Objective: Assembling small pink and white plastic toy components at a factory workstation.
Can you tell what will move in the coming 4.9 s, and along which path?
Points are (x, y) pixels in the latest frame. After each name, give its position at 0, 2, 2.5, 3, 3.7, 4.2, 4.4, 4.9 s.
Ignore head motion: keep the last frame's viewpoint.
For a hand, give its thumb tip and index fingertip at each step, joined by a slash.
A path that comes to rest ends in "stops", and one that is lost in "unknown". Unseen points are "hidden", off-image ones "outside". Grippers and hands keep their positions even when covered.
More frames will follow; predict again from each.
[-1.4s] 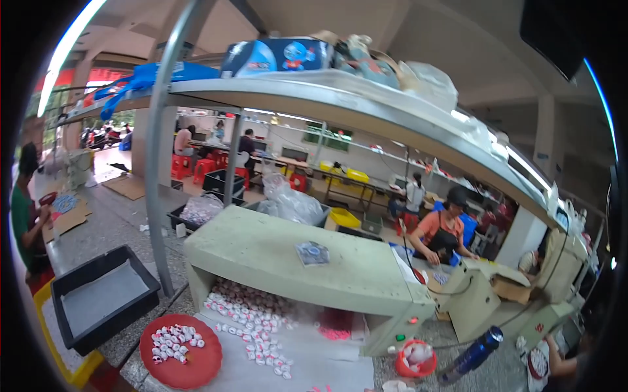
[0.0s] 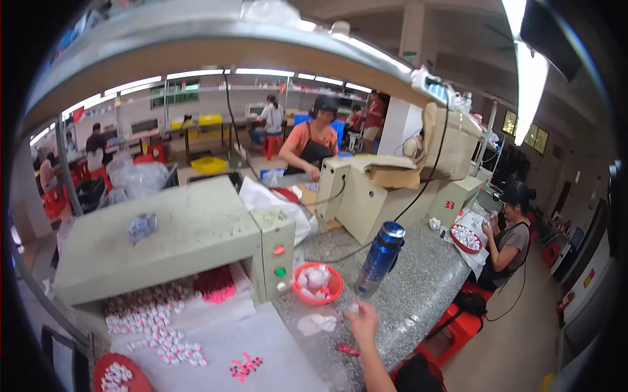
translucent glue squeeze bottle: (353, 310) (332, 340) stops
right hand: (345, 315)/(353, 305) outside (424, 318)/(377, 284) (475, 279)/(435, 241) (295, 386)/(270, 374) (360, 331)/(368, 317) (333, 349)/(344, 328) (322, 343)/(327, 333)

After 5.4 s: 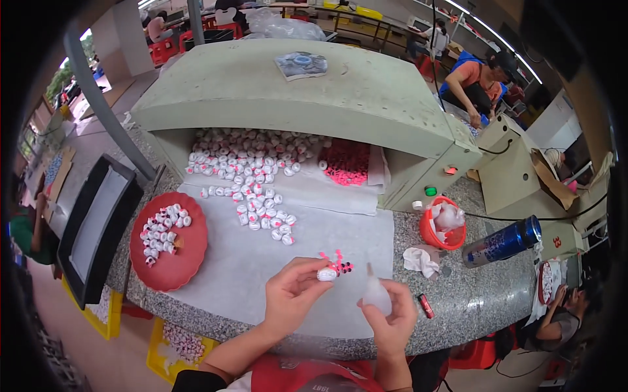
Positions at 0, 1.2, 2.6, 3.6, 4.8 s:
translucent glue squeeze bottle: (376, 296) (353, 323) (374, 335) (394, 337) (360, 341)
white plastic toy head: (327, 274) (318, 274) (313, 285) (322, 282) (319, 292)
left hand: (325, 284)/(323, 258) (320, 286)/(316, 264) (310, 286)/(309, 267) (322, 293)/(318, 265) (320, 302)/(318, 276)
right hand: (363, 306)/(376, 283) (342, 320)/(354, 303) (352, 327)/(360, 311) (375, 330)/(390, 314) (350, 331)/(362, 318)

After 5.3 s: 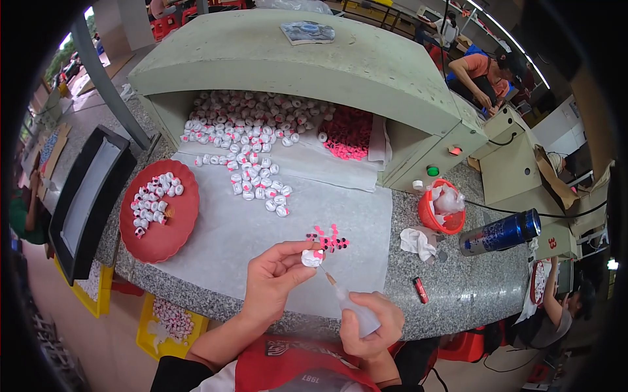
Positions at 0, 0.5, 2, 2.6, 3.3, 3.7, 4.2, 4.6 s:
translucent glue squeeze bottle: (359, 316) (373, 287) (355, 280) (350, 276) (366, 277) (361, 274) (334, 266) (334, 260)
white plastic toy head: (312, 258) (307, 255) (320, 267) (320, 262) (330, 273) (326, 271) (303, 261) (300, 261)
left hand: (311, 271)/(310, 243) (306, 268)/(305, 241) (314, 274)/(321, 257) (316, 265)/(321, 252) (322, 283)/(324, 265) (322, 277)/(322, 262) (303, 265)/(304, 254) (304, 261)/(305, 253)
right hand: (346, 308)/(356, 293) (363, 285)/(368, 272) (325, 274)/(328, 262) (324, 269)/(327, 257) (332, 281)/(335, 266) (329, 275)/(334, 263) (313, 261)/(313, 258) (313, 255)/(312, 256)

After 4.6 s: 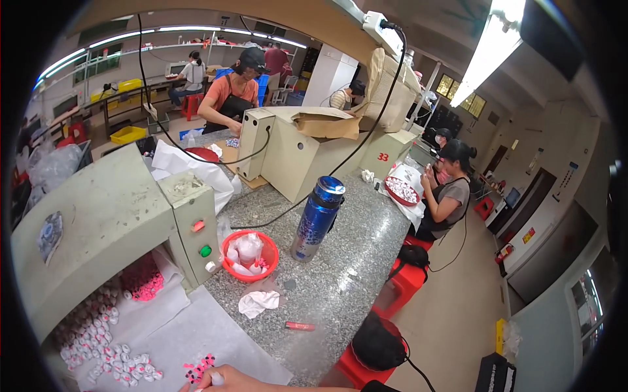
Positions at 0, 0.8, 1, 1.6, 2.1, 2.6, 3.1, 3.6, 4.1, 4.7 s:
translucent glue squeeze bottle: (217, 379) (212, 384) (213, 386) (238, 381) (235, 371) outside stops
white plastic toy head: hidden hidden hidden (147, 381) outside outside stops
left hand: outside/(199, 391) outside outside (156, 381)/(147, 374) outside/(177, 384) outside stops
right hand: (202, 391)/(203, 390) outside/(197, 389) outside outside/(225, 379) (235, 384)/(227, 363) outside stops

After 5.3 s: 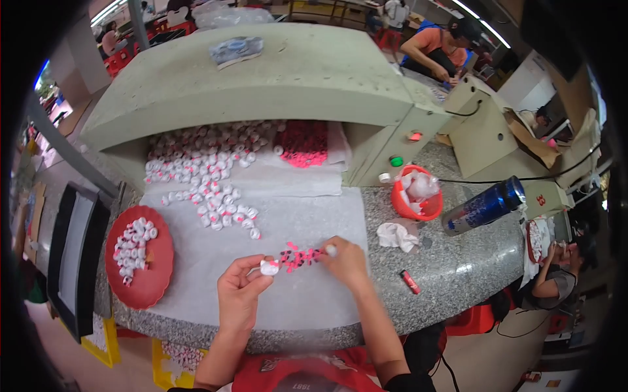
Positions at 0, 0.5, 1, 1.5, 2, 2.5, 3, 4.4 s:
translucent glue squeeze bottle: (331, 251) (313, 254) (335, 261) (362, 265) (343, 286) (329, 295) (328, 296) (324, 290)
white plastic toy head: (269, 267) (270, 264) (267, 263) (284, 254) (292, 278) (290, 278) (286, 283) (289, 283)
small pink plastic piece: hidden hidden hidden (322, 262) (299, 281) (295, 277) (294, 282) (294, 283)
left hand: (269, 280)/(261, 258) (266, 268)/(267, 257) (264, 269)/(263, 257) (286, 268)/(280, 245) (297, 290)/(293, 265) (289, 290)/(286, 265) (283, 293)/(284, 269) (286, 292)/(286, 273)
right hand: (323, 255)/(327, 247) (309, 259)/(311, 250) (319, 267)/(319, 264) (329, 262)/(332, 258) (307, 283)/(313, 278) (298, 285)/(305, 282) (295, 288)/(301, 283) (296, 288)/(299, 278)

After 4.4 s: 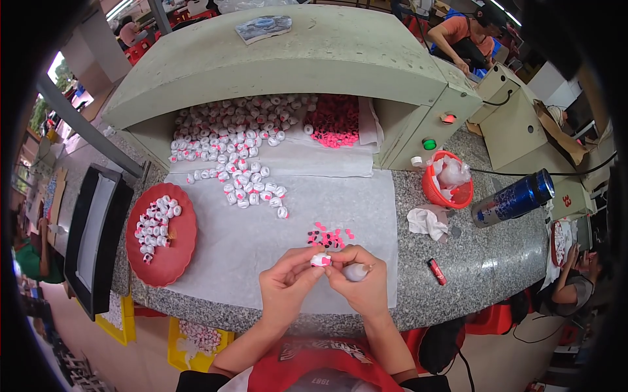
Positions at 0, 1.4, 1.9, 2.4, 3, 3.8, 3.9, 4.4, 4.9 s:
translucent glue squeeze bottle: (355, 271) (359, 262) (361, 257) (368, 265) (361, 258) (358, 297) stops
white plastic toy head: (321, 260) (321, 260) (240, 242) (179, 224) stops
white plastic toy head: (283, 212) (283, 212) (283, 212) (283, 212) (293, 220) (306, 250) stops
left hand: (315, 271)/(317, 250) (323, 266)/(320, 254) outside unknown
right hand: (327, 267)/(331, 257) (330, 262)/(330, 255) (332, 245)/(334, 242) (340, 260)/(341, 254) (346, 258)/(356, 236) (344, 291)/(354, 275) (344, 291)/(354, 275) (341, 293)/(349, 278) (343, 295)/(351, 280)

